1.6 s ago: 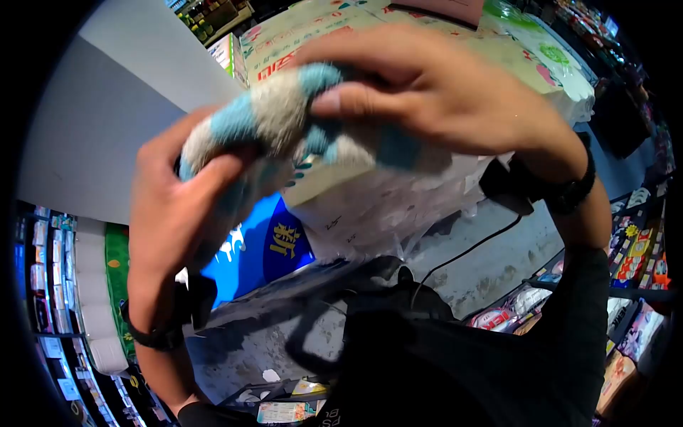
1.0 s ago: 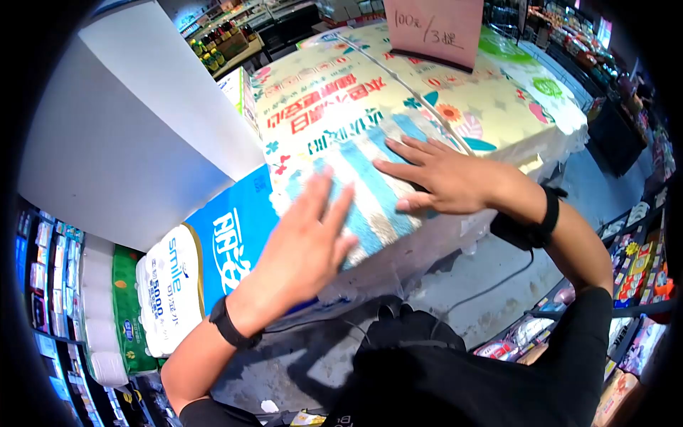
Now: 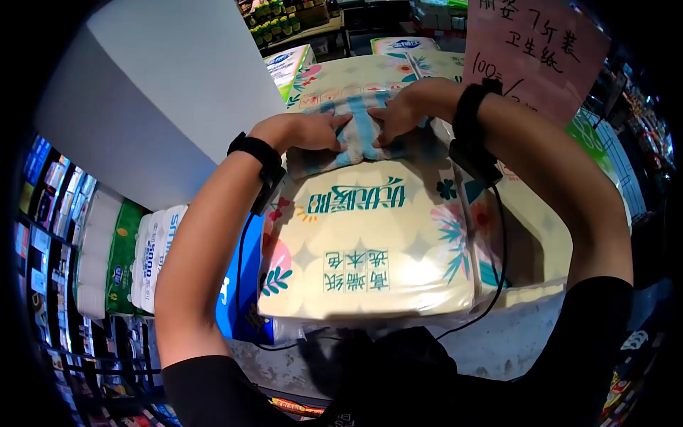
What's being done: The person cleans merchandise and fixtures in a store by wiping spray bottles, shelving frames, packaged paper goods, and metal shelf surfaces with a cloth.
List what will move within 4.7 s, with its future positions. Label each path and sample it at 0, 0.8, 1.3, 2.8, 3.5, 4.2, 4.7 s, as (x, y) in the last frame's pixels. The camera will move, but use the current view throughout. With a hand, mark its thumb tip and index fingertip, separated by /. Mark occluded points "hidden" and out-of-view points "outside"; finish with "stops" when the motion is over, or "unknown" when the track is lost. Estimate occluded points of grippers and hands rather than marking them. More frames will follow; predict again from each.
blue and white striped cloth: (360, 133) (350, 113) (350, 158) (545, 211) (568, 221) (619, 248) (609, 234)
left hand: (344, 149)/(348, 115) (339, 120)/(336, 98) (330, 168)/(340, 126) (539, 223)/(536, 183) (565, 247)/(560, 202) (609, 250)/(608, 219) (596, 228)/(594, 204)
right hand: (375, 151)/(370, 111) (356, 131)/(362, 103) (370, 178)/(370, 136) (560, 228)/(553, 187) (574, 243)/(570, 197) (633, 246)/(627, 233) (628, 237)/(619, 225)

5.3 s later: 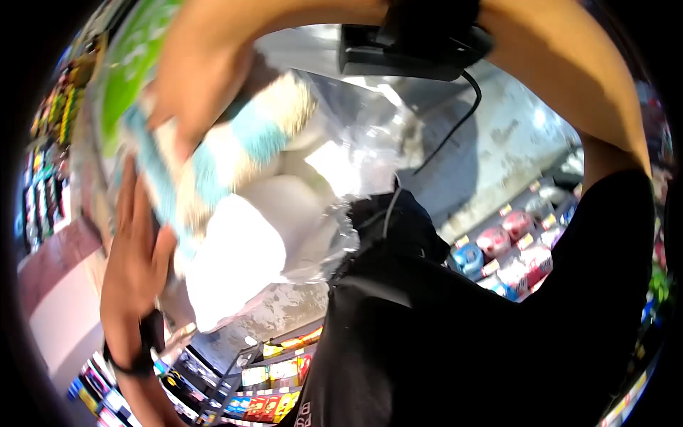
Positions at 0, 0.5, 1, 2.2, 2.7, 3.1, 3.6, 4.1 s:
blue and white striped cloth: (208, 165) (163, 145) (151, 114) (121, 62) (124, 88) (151, 103) (163, 148) outside
left hand: (171, 222)/(145, 166) (174, 198)/(142, 139) (164, 154)/(134, 117) (114, 98)/(116, 74) (120, 123)/(110, 111) (149, 156)/(127, 131) (179, 220)/(144, 175) unknown
right hand: (194, 111)/(177, 77) (195, 131)/(156, 100) (177, 98)/(143, 86) (132, 45)/(118, 46) (131, 67)/(117, 66) (162, 93)/(133, 97) (175, 98)/(164, 101) unknown

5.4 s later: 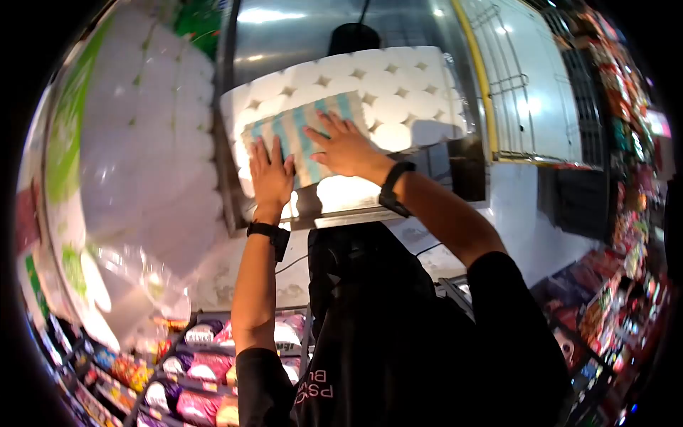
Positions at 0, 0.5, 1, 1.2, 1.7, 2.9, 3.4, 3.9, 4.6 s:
blue and white striped cloth: (302, 139) (360, 134) (412, 91) (409, 101) (361, 74) (398, 105) (435, 88) (455, 158) (366, 187)
left hand: (288, 158)/(274, 137) (354, 168)/(344, 139) (410, 104)/(407, 82) (405, 124)/(402, 100) (351, 82)/(343, 61) (388, 119)/(388, 90) (431, 103)/(434, 80) (449, 185)/(455, 158) (370, 231)/(367, 217)
right hand: (315, 159)/(307, 128) (368, 168)/(363, 137) (423, 109)/(421, 83) (419, 119)/(416, 93) (369, 84)/(364, 62) (401, 125)/(401, 101) (445, 106)/(447, 84) (473, 179)/(466, 161) (363, 214)/(352, 194)

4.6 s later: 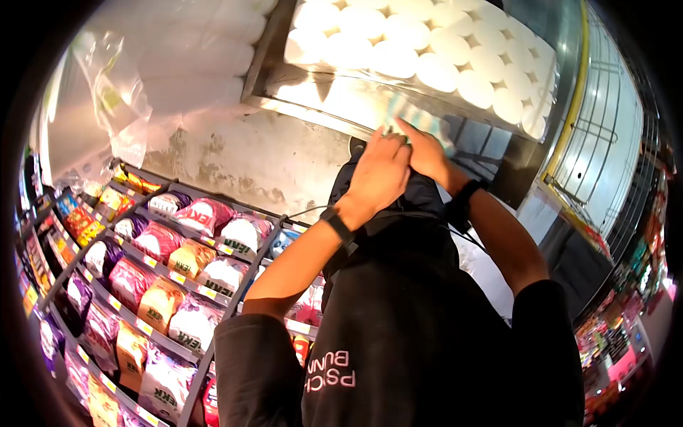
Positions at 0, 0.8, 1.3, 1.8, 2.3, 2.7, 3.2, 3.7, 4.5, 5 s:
blue and white striped cloth: (418, 121) (404, 149) (320, 120) (346, 122) (498, 200) (497, 194) (493, 197) (376, 128) (492, 193) (406, 150)
left hand: (403, 164)/(408, 148) (306, 190)/(306, 181) (286, 210)/(285, 203) (302, 214)/(294, 197) (464, 205)/(488, 191) (441, 183)/(461, 160) (483, 195)/(498, 188) (354, 138)/(361, 123) (494, 201)/(497, 196) (395, 149)/(400, 143)
right hand: (399, 146)/(398, 120) (422, 172)/(398, 163) (329, 130)/(300, 126) (326, 136)/(321, 122) (488, 213)/(481, 201) (448, 194)/(447, 186) (503, 221)/(510, 205) (378, 141)/(381, 129) (503, 211)/(506, 202) (411, 161)/(411, 152)

